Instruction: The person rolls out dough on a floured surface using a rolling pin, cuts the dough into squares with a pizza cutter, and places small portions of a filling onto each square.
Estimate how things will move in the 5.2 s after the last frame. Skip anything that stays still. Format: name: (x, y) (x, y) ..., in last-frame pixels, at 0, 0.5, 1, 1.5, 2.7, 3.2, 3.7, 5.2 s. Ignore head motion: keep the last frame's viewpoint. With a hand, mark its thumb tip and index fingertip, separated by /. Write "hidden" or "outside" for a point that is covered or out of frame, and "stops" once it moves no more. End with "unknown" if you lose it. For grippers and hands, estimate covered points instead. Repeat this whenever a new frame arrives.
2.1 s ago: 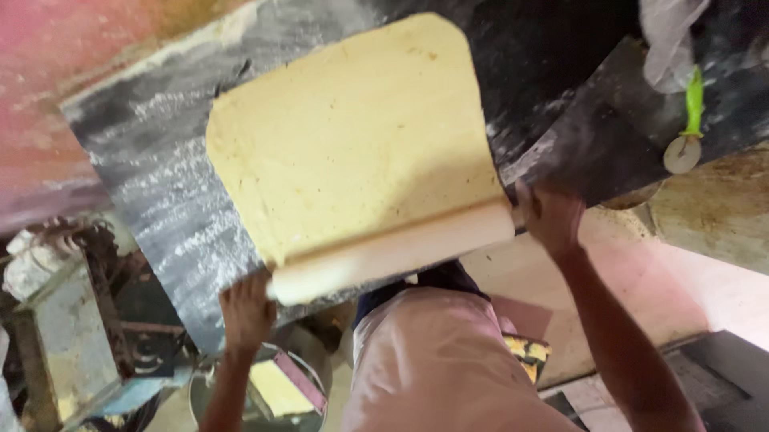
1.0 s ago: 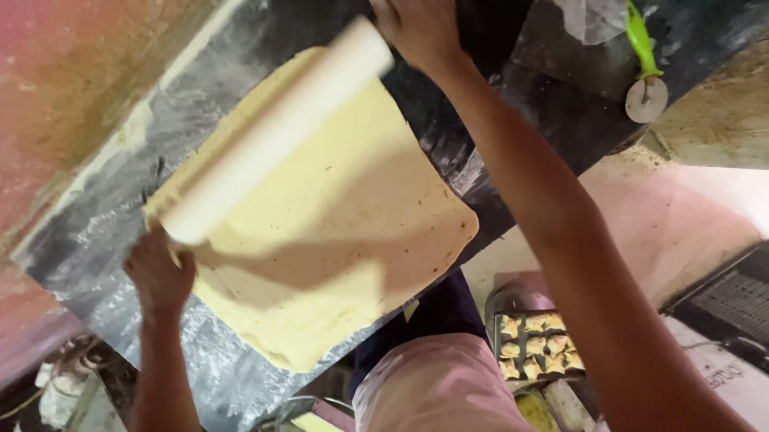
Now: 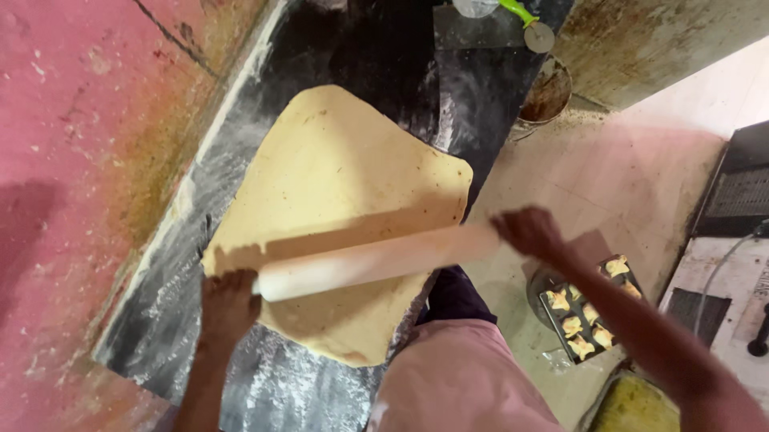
white rolling pin: (377, 260) (348, 205) (352, 201) (309, 304) (355, 165) (315, 260) stops
left hand: (256, 295)/(254, 278) (234, 165)/(243, 145) (237, 146)/(245, 134) (196, 245)/(204, 216) (236, 107)/(244, 93) (270, 124)/(274, 110) (340, 105)/(315, 99) (277, 145)/(272, 112)
right hand: (491, 217)/(503, 230) (458, 245)/(457, 245) (453, 264)/(458, 248) (409, 386)/(406, 339) (449, 240)/(465, 218) (428, 263)/(441, 224) (386, 147)/(396, 140) (396, 193)/(416, 150)

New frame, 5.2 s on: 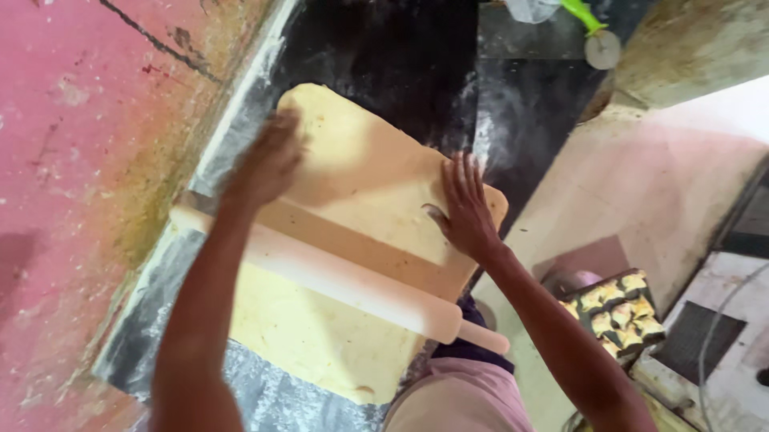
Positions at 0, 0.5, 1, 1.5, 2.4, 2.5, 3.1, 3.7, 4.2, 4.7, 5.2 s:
white rolling pin: (340, 278) (353, 255) (418, 121) (385, 176) (426, 252) (437, 234) (233, 146) (346, 188) (393, 213) (457, 265) (418, 299)
pale yellow dough sheet: (354, 246) (321, 225) stops
left hand: (301, 152)/(296, 115) (223, 209)/(231, 184) (278, 73)/(281, 49) (247, 115)/(257, 95) (321, 367)/(318, 345) (363, 371)/(349, 350) (191, 291)/(181, 277) (310, 332)/(296, 318) (335, 346)/(328, 323) (408, 398)/(389, 372) (372, 428)/(353, 409)
right hand: (426, 211)/(451, 167) (450, 336)/(475, 297) (538, 181)/(556, 188) (507, 241)/(513, 236) (540, 153)/(512, 136) (541, 104)/(513, 94) (296, 17)/(288, 11) (410, 49)/(384, 46) (481, 91)/(452, 81) (520, 137)/(489, 134) (490, 183)/(456, 175)

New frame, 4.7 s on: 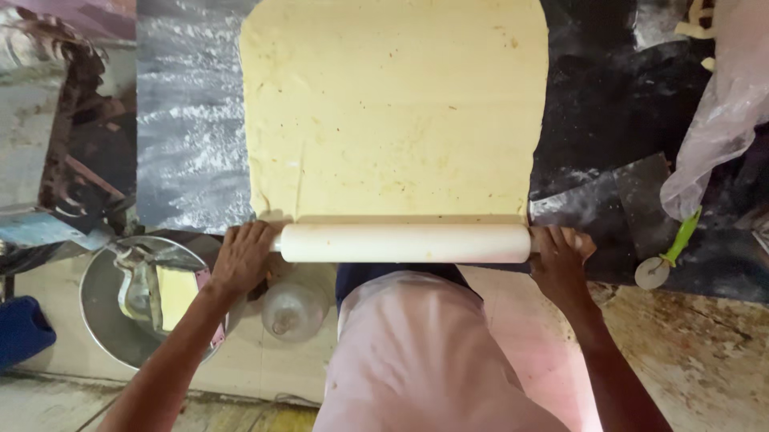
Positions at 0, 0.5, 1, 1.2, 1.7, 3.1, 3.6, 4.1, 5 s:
white rolling pin: (405, 244) (363, 221) (357, 172) (364, 77) (355, 19) outside (382, 99) (362, 254) outside
left hand: (261, 246)/(277, 219) (217, 222)/(228, 198) (206, 168)/(216, 148) (202, 77)/(215, 56) (181, 28)/outside unknown
right hand: (536, 255)/(532, 229) (492, 244)/(491, 213) (488, 194)/(489, 167) (500, 108)/(502, 77) (497, 63)/(508, 26) (527, 11)/outside (517, 128)/(524, 94) (493, 264)/(487, 237) (476, 11)/outside

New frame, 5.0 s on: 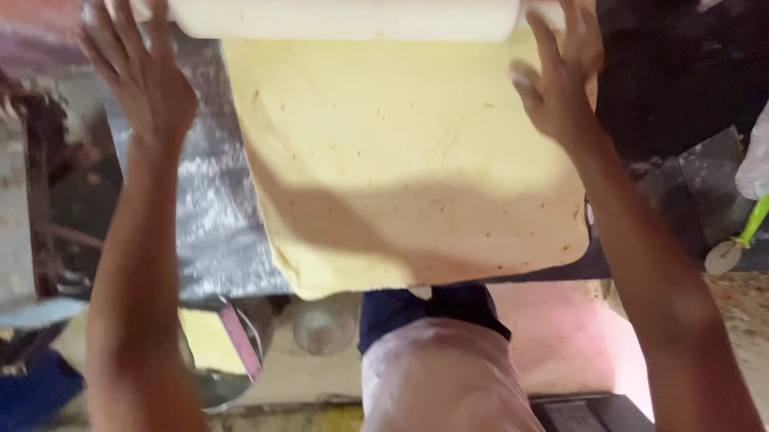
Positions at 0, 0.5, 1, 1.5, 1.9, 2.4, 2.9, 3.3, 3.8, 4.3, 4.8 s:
white rolling pin: (346, 17) (350, 152) (355, 203) (368, 186) (346, 334) (514, 207) (483, 3) (512, 142) (487, 179) outside (430, 190)
left hand: (172, 72)/(160, 23) (335, 295)/(328, 252) (320, 307)/(306, 265) (185, 200)/(177, 175) (191, 336)/(202, 307) (329, 204)/(339, 184) (297, 27)/outside (320, 158)/(330, 121) (312, 202)/(320, 174) outside (250, 203)/(256, 172)
right hand: (513, 68)/(534, 17) (474, 208)/(515, 140) (377, 326)/(387, 277) (533, 172)/(535, 160) (490, 325)/(496, 334) (676, 186)/(673, 201) unknown

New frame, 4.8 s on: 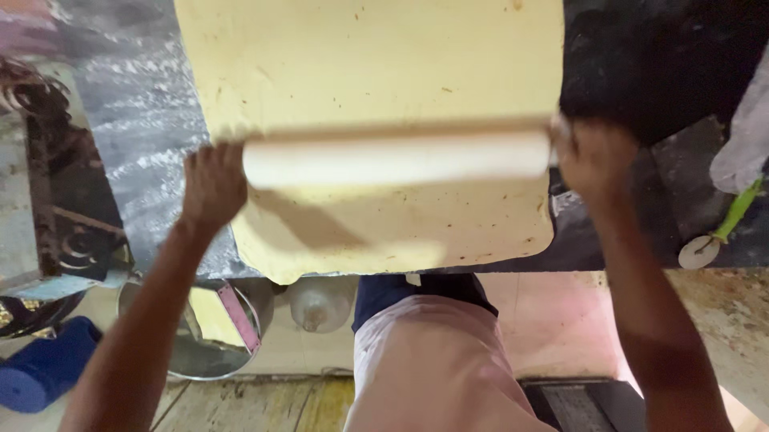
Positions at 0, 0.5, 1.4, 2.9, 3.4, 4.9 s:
white rolling pin: (396, 160) (421, 278) (434, 271) (456, 196) outside outside
left hand: (233, 170)/(238, 142) (272, 287)/(278, 265) (288, 266)/(299, 249) (298, 169)/(309, 153) outside outside
right hand: (553, 125)/(571, 147) (566, 243)/(575, 253) (600, 240)/(601, 263) (618, 183)/(623, 204) outside outside

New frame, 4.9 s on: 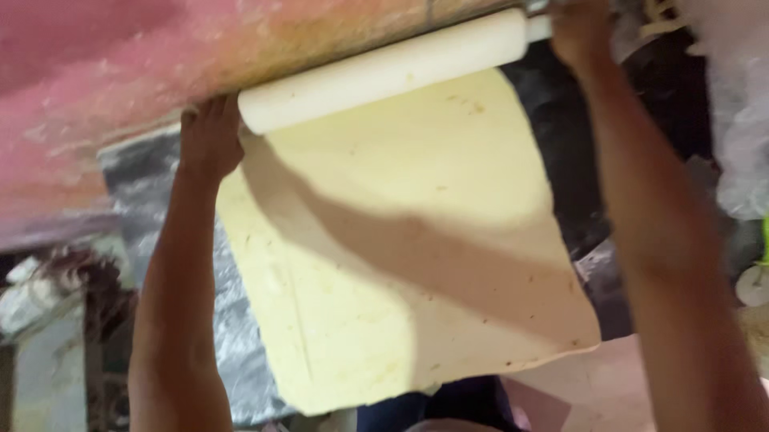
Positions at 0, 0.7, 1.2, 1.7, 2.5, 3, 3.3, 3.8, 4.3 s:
white rolling pin: (383, 71) (331, 295) (326, 360) (412, 303) (402, 318) (431, 299) (268, 334) (404, 386) (389, 345)
left hand: (231, 132)/(233, 93) (185, 280)/(194, 245) (196, 288)/(228, 264) (386, 183)/(395, 169) (342, 181)/(373, 179) (406, 159)/(417, 158) (239, 204)/(250, 210) (249, 415)/(259, 389) (278, 323)/(270, 289)
right hand: (543, 2)/(545, 10) (491, 324)/(499, 322) outside outside outside outside outside (548, 396)/(541, 371) (501, 287)/(472, 241)

